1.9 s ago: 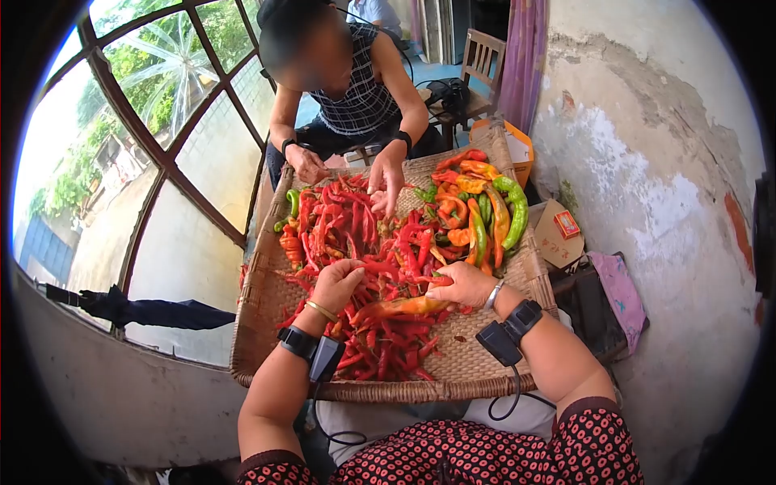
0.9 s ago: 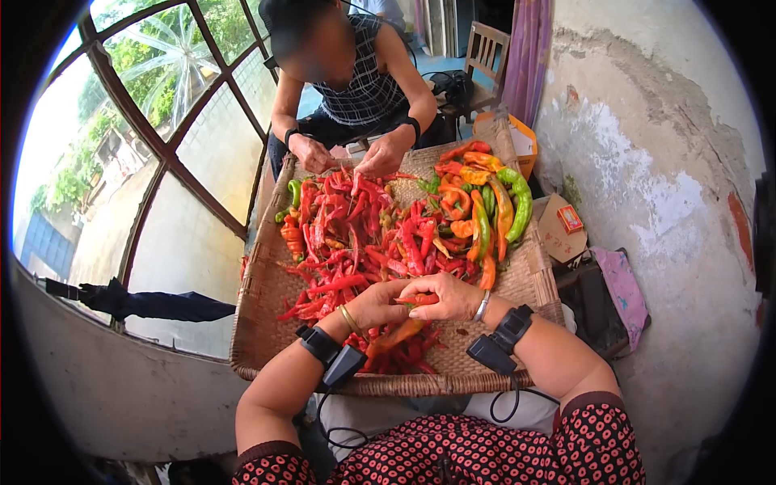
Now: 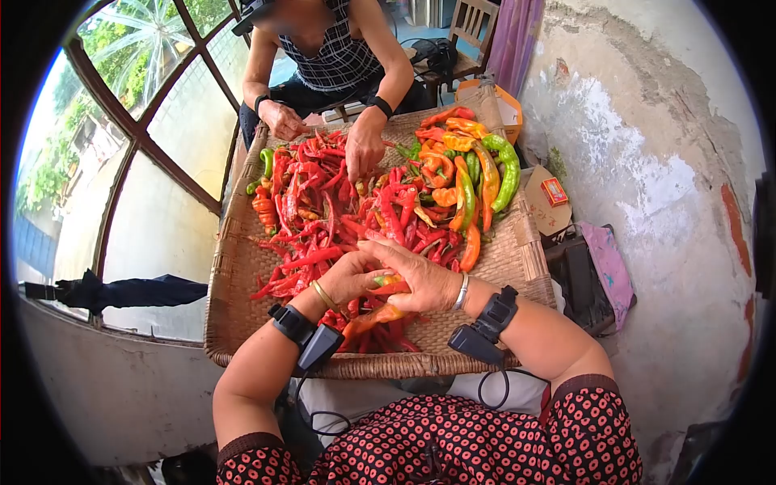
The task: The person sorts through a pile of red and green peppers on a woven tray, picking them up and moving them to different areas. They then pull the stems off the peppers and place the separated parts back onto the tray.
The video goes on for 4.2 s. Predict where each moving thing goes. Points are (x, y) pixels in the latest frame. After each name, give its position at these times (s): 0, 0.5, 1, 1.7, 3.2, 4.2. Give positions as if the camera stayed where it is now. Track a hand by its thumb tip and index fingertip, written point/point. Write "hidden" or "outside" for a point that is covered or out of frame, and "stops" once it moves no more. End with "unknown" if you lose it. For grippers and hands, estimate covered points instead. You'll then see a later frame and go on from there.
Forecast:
long orange pepper: (373, 319) (375, 318) (381, 317) (488, 165) (483, 213) (483, 213)
stubby orange pepper: (389, 285) (391, 287) (405, 285) (507, 181) hidden hidden
left hand: (387, 274)/(393, 265) (378, 269)/(390, 265) (324, 215)/(329, 219) (336, 224)/(341, 229) (365, 175)/(370, 181) (400, 233)/(390, 193)
right hand: (392, 296)/(364, 242) (393, 299)/(361, 251) (405, 307)/(397, 287) (489, 184)/(506, 161) (434, 262)/(433, 250) (432, 275)/(427, 261)

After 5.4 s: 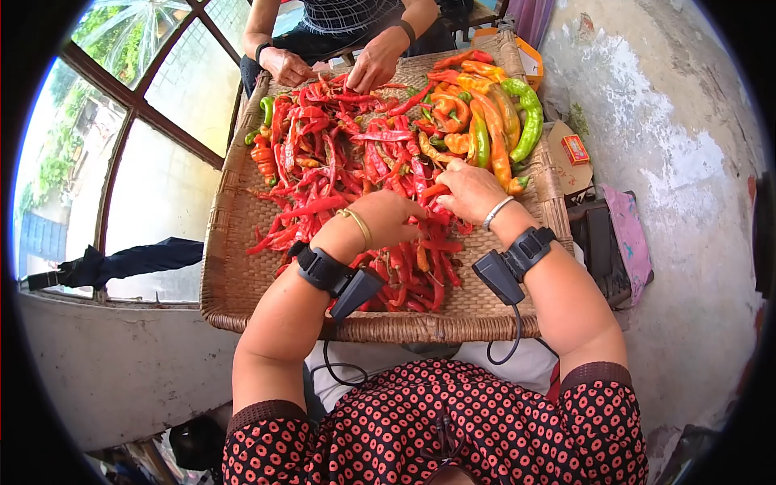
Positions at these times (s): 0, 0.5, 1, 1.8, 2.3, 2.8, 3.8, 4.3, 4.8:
curved red chili pepper: hidden hidden hidden hidden hidden hidden (435, 219) (417, 197) hidden
left hand: (416, 233)/(420, 217) (401, 242)/(407, 232) (419, 223)/(426, 207) (398, 175)/(394, 160) (396, 225)/(397, 216) (368, 203)/(370, 203) (411, 236)/(429, 218) (428, 219)/(428, 204) (420, 208)/(415, 218)
right hand: (443, 201)/(444, 186) (450, 218)/(452, 208) (438, 190)/(432, 184) (443, 213)/(431, 196) (456, 210)/(447, 208) (463, 224)/(450, 213) (446, 226)/(436, 215) (441, 195)/(449, 203) (441, 164)/(441, 179)

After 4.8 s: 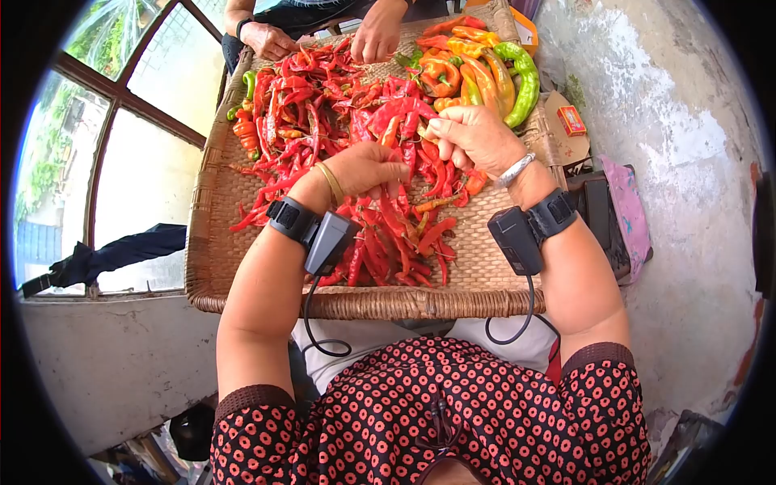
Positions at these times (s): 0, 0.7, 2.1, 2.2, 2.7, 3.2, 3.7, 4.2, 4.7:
broad red chili pepper: hidden hidden (389, 97) (399, 109) hidden hidden hidden hidden hidden
slim yellow-orange chili pepper: hidden (416, 228) (416, 228) (416, 228) (420, 222) (420, 147) (412, 133) stops
left hand: (408, 175)/(403, 185) (366, 162)/(358, 151) (377, 107)/(380, 97) (382, 146)/(385, 137) (403, 213)/(403, 211) (396, 170)/(392, 182) (379, 213)/(378, 203) (374, 206)/(359, 193) (361, 193)/(351, 192)
right hand: (430, 126)/(430, 143) (434, 200)/(427, 189) (439, 135)/(442, 125) (433, 194)/(423, 173) (422, 206)/(433, 208) (436, 132)/(453, 151) (418, 233)/(421, 219) (422, 237)/(431, 224) (432, 226)/(438, 214)

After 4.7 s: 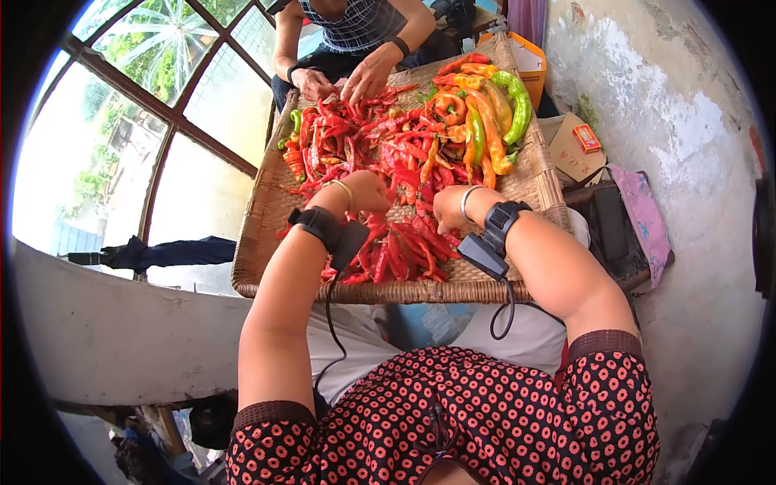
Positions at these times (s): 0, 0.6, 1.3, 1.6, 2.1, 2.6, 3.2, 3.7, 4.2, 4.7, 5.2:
left hand: (385, 205)/(378, 206) (340, 217)/(342, 212) (303, 266)/(303, 262) (326, 281)/(322, 278) (332, 283)/(328, 289) (335, 282)/(332, 288) (335, 277)/(330, 283) (339, 271)/(328, 273) (353, 174)/(347, 152) (341, 194)/(343, 191) (338, 198)/(326, 198)
right hand: (445, 233)/(451, 224) (436, 245)/(429, 236) (442, 227)/(451, 227) (442, 223)/(452, 226) (440, 221)/(448, 226) (441, 221)/(448, 227) (437, 226)/(447, 228) (419, 211)/(416, 202) (429, 227)/(425, 219) (440, 214)/(432, 202) (435, 218)/(427, 204)

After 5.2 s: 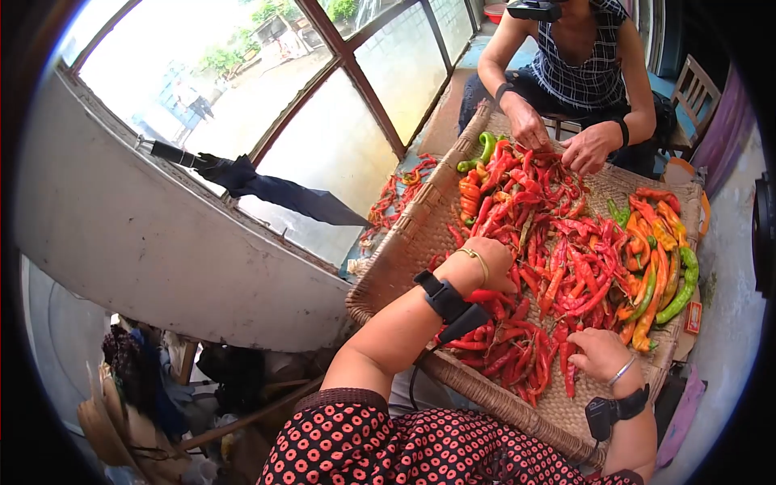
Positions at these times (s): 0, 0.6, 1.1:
left hand: (507, 283)/(494, 272) (520, 250)/(530, 237) (518, 251)/(515, 249)

